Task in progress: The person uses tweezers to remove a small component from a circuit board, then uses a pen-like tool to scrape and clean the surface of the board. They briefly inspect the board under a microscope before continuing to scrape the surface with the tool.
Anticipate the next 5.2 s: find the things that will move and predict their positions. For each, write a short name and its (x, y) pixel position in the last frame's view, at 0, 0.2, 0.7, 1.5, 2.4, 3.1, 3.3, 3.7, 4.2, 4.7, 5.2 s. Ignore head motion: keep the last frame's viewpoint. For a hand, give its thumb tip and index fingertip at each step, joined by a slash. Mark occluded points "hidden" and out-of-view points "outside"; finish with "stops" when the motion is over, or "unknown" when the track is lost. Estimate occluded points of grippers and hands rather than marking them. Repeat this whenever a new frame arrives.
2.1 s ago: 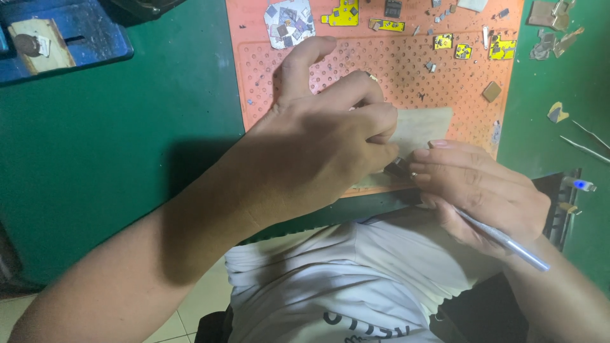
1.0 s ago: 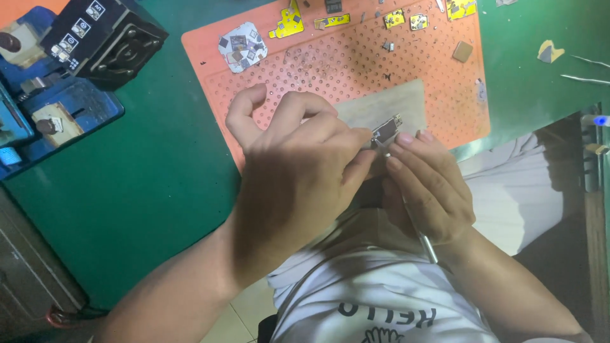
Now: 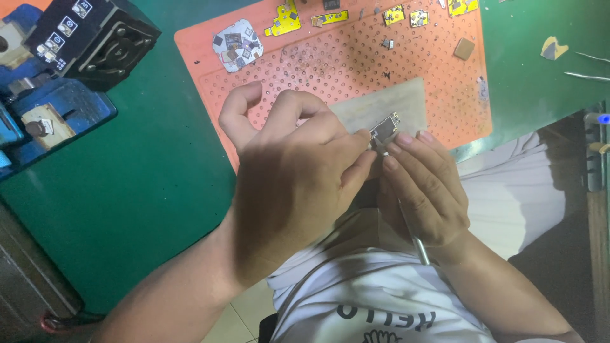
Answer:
small phone circuit board: (375, 134) (374, 135) (373, 139) (376, 138) (375, 137) (378, 135) (377, 137) (368, 139) (377, 139) (374, 139) (402, 159)
silver pen-like craft knife: (406, 214) (406, 216) (405, 220) (410, 221) (447, 161) (453, 160) (458, 168) (400, 187) (473, 177) (491, 176) outside
left hand: (368, 141)/(353, 159) (367, 140)/(351, 160) (365, 141)/(350, 162) (366, 142)/(355, 156) (359, 134)/(345, 170) (364, 136)/(355, 150) (359, 135)/(351, 156) (360, 137)/(353, 151) (364, 138)/(359, 150) (373, 152)/(361, 136) (406, 162)/(392, 158)
right hand: (384, 167)/(387, 163) (387, 169)/(387, 162) (386, 168)/(386, 162) (392, 174)/(391, 163) (394, 130)/(409, 112) (404, 125)/(414, 111) (416, 136)/(426, 122) (379, 161)/(378, 154) (450, 172)/(461, 140) (467, 191)/(476, 137) (580, 205)/(609, 91)

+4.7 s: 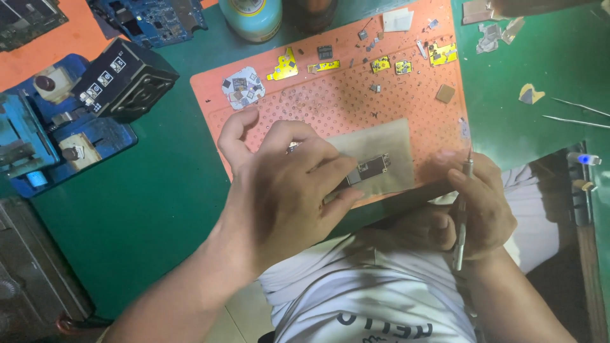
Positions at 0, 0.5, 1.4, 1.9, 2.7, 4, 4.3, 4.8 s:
small phone circuit board: (360, 172) (380, 195) hidden hidden hidden hidden (473, 279) (384, 201)
silver pen-like craft knife: (463, 212) outside hidden hidden hidden hidden hidden hidden
left hand: (360, 184)/(349, 170) (384, 197)/(371, 194) unknown
right hand: (447, 223)/(456, 173) (555, 241)/(576, 138) unknown

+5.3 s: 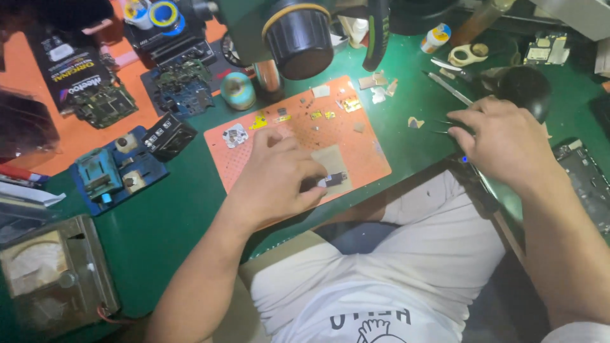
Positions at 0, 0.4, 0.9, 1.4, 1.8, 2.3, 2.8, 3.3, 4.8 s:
small phone circuit board: (322, 182) (324, 181) (322, 180) (314, 198) (319, 186) (322, 171) (314, 179) stops
silver pen-like craft knife: (456, 92) (452, 89) (428, 119) (398, 156) (369, 191) (357, 164) (324, 184) (317, 180) (308, 186)
left hand: (325, 187)/(321, 180) (324, 179)/(321, 178) (312, 181)/(312, 179) (302, 171)/(323, 170) (307, 180)/(310, 174) (313, 175)/(305, 168) (281, 170)/(287, 181) (279, 168)/(287, 180) (281, 160)/(282, 181)
right hand: (457, 131)/(455, 117) (463, 98)/(468, 87) unknown

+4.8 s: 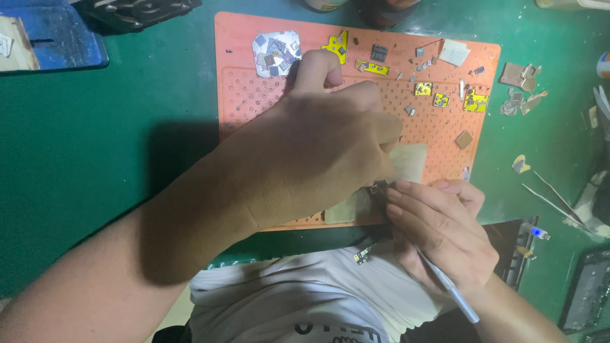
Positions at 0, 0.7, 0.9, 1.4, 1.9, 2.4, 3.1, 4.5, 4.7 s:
left hand: (333, 134)/(328, 176) (325, 127)/(333, 171) (326, 133)/(330, 175) (328, 134)/(332, 169) (321, 129)/(333, 169) (322, 131)/(333, 172) (335, 149)/(340, 178) (320, 129)/(337, 177) (320, 139)/(336, 180)

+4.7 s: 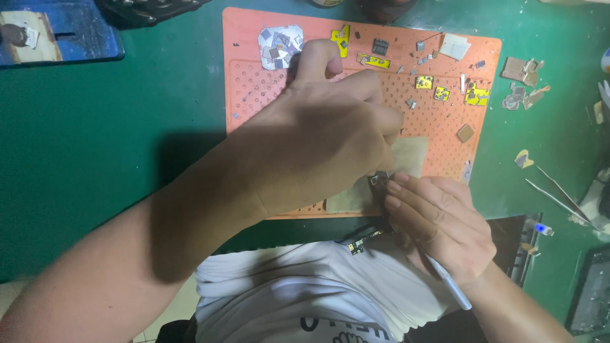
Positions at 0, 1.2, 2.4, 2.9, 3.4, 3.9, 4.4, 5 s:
silver pen-like craft knife: (432, 259) (438, 261) (438, 259) (434, 259) (435, 259) (483, 258) (441, 262) (442, 260)
left hand: (324, 132)/(339, 171) (352, 145)/(343, 158) (347, 151)/(342, 158) (330, 139)/(344, 156) (349, 147)/(343, 147) (365, 150)/(343, 158) (342, 135)/(338, 158) (326, 127)/(337, 169)
right hand: (397, 215)/(390, 205) (398, 217)/(390, 204) (397, 216)/(391, 204) (395, 214)/(387, 202) (393, 217)/(389, 199) (434, 230)/(419, 206) (399, 224)/(390, 208) (398, 223)/(390, 207)

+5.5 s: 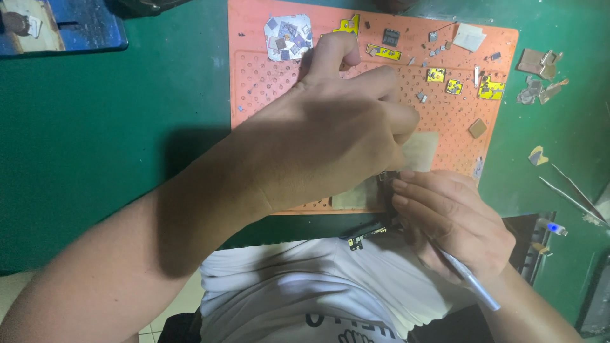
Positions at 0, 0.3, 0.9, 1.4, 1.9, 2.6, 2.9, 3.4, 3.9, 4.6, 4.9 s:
small phone circuit board: (386, 185) (385, 184) (388, 184) (401, 197) (420, 174) (392, 159) (385, 179) (423, 123) stops
silver pen-like craft knife: (452, 260) (449, 260) (479, 251) (549, 207) (567, 227) (513, 265) (453, 273) (434, 263) stops
left hand: (332, 121)/(342, 166) (353, 134)/(348, 162) (350, 139)/(347, 164) (363, 164)/(346, 175) (403, 214)/(384, 203) (363, 186)/(391, 152) (359, 195)/(360, 167) (361, 154)/(357, 181) (370, 157)/(360, 182) (355, 187)/(365, 176) (357, 192)/(363, 174)
right hand: (408, 218)/(396, 202) (411, 221)/(396, 202) (426, 220)/(413, 202) (523, 187)/(504, 162) (539, 199)/(524, 172) (467, 225)/(456, 205) (408, 228)/(401, 208) (405, 222)/(395, 204) (405, 219)/(395, 203) (401, 230)/(390, 206) (401, 227)/(393, 205)

